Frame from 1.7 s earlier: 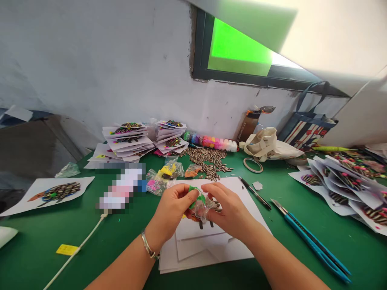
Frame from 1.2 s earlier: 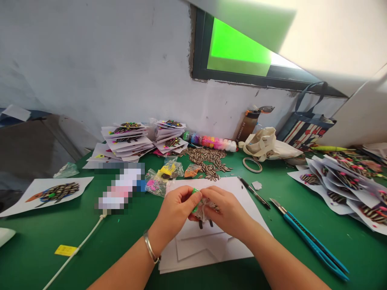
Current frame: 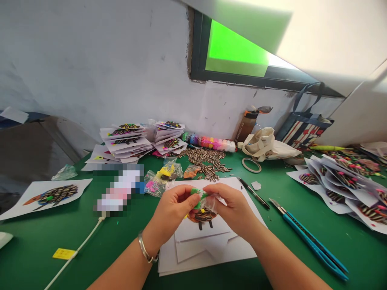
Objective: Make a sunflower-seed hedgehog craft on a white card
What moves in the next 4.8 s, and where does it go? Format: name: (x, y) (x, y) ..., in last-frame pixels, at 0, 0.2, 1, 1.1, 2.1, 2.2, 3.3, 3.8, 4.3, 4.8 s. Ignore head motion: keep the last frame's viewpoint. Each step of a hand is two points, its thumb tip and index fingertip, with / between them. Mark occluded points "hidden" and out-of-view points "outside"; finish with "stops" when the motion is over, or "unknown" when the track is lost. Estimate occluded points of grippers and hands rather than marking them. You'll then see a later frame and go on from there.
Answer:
left hand: (203, 195)/(201, 199) (204, 197)/(201, 201) (204, 196)/(193, 210) (203, 195)/(193, 210) (206, 197)/(199, 210) (204, 195)/(198, 211) (202, 192)/(195, 208) (201, 191)/(196, 206) (199, 188)/(194, 203) (201, 190)/(197, 204)
right hand: (210, 199)/(203, 192) (204, 207)/(200, 194) (201, 208)/(199, 208) (202, 205)/(201, 208) (203, 207)/(204, 209) (204, 204)/(205, 206) (208, 202)/(205, 202) (209, 199)/(205, 200) (210, 201)/(201, 192) (208, 197)/(205, 199)

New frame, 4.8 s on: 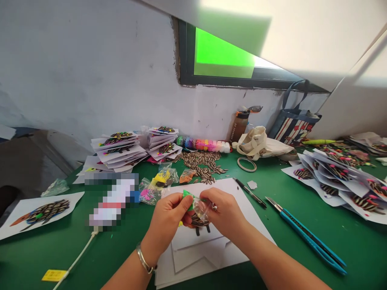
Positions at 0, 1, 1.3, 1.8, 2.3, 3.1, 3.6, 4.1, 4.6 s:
small clear bag of green clay: (194, 204) (195, 205) (190, 198) (176, 192) (173, 190) stops
tiny green clay ball: hidden hidden hidden (209, 194) (212, 188) (212, 185) hidden hidden hidden
left hand: (195, 196)/(192, 210) (194, 195)/(190, 210) (187, 190)/(185, 203) (180, 184)/(178, 195) (176, 182)/(174, 191) (174, 181)/(172, 188) stops
right hand: (204, 202)/(200, 203) (205, 207)/(197, 201) (206, 205)/(200, 184) (211, 189)/(207, 193) (215, 187)/(209, 184) (215, 184)/(214, 187) (209, 191)/(213, 196) stops

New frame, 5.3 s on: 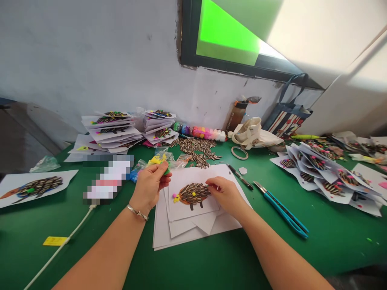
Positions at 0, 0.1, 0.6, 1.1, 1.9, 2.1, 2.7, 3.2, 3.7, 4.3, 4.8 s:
small clear bag of green clay: (170, 168) (170, 169) (171, 170) (171, 170) (175, 172) (179, 175) (182, 174) (184, 176) (188, 168) (187, 171) (185, 172)
left hand: (171, 162)/(168, 169) (171, 163)/(168, 170) (173, 163)/(169, 171) (173, 163)/(170, 171) (176, 165)/(172, 174) (178, 167)/(175, 177) (181, 170)/(178, 180) (181, 169)/(179, 180) (141, 159)/(144, 159) (138, 158)/(141, 158) (141, 161)/(144, 158)
right hand: (210, 187)/(203, 186) (210, 187)/(204, 188) (209, 187)/(203, 187) (208, 190)/(201, 191) (212, 183)/(205, 182) (199, 177)/(196, 180) (190, 173)/(192, 167) (193, 171)/(194, 178) (199, 166)/(200, 173) (204, 158)/(204, 169) (196, 171)/(190, 168)

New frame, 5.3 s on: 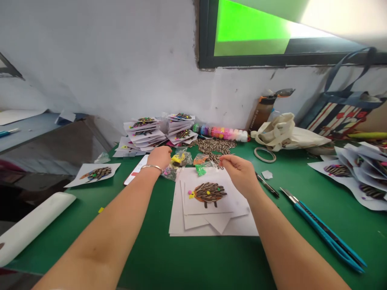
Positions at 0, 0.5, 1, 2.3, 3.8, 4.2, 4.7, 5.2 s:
small clear bag of bright yellow clay: (177, 160) (177, 155) (183, 170) stops
small clear bag of pale yellow clay: (183, 155) (183, 155) (176, 146) (210, 169) (200, 169) hidden hidden hidden
small clear bag of magenta clay: hidden hidden hidden hidden (168, 145) (191, 168) (203, 164) (202, 172)
left hand: (171, 154)/(172, 153) (176, 157)/(173, 152) (171, 142)/(168, 142) (183, 161)/(185, 160) (166, 143)/(165, 150) (188, 165)/(189, 172) (206, 167)/(206, 170) (206, 173)/(204, 179)
right hand: (224, 161)/(219, 161) (226, 160)/(220, 159) (214, 167)/(208, 164) (210, 177)/(212, 182) (204, 172)/(204, 170) (197, 169)/(194, 170) (206, 169)/(205, 173) (203, 175)/(212, 181)

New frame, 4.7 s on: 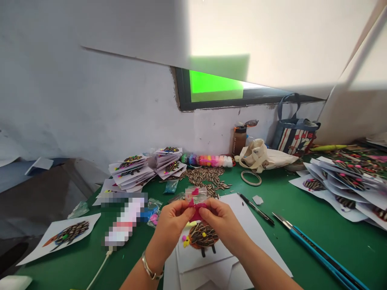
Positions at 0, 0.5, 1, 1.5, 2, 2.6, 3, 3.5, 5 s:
small clear bag of magenta clay: (196, 203) (196, 213) (199, 216) (199, 218) (199, 225) (197, 225) (197, 228) (195, 224) (197, 215)
left hand: (199, 208)/(199, 210) (200, 214)/(198, 220) (202, 217)/(203, 221) (200, 217)/(201, 221) (202, 218)/(194, 226) (201, 219)/(198, 222) (201, 220)/(198, 226) (205, 226)/(203, 232) (193, 211)/(189, 201)
right hand: (200, 209)/(199, 213) (197, 217)/(207, 222) (199, 216)/(209, 222) (202, 215)/(203, 223) (200, 218)/(206, 221) (198, 223)/(199, 222) (198, 223)/(199, 227) (199, 221)/(211, 228) (203, 217)/(209, 222)

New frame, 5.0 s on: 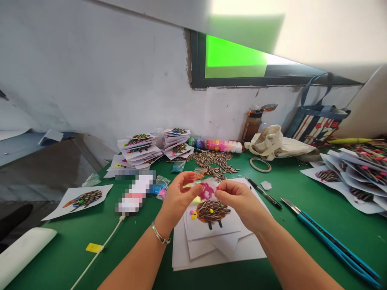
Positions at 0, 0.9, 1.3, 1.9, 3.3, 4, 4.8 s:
small clear bag of magenta clay: (207, 191) (207, 191) (204, 190) (203, 193) (204, 204) (202, 212) (199, 214)
left hand: (203, 188)/(198, 178) (209, 193)/(212, 200) (208, 194)/(210, 202) (208, 197)/(215, 200) (207, 187)/(204, 199) (210, 194)/(208, 202) (210, 197)/(209, 204)
right hand: (213, 193)/(219, 198) (212, 193)/(211, 196) (211, 194)/(205, 197) (211, 197)/(203, 196) (212, 195)/(211, 195) (212, 200)/(207, 203) (211, 205)/(205, 210)

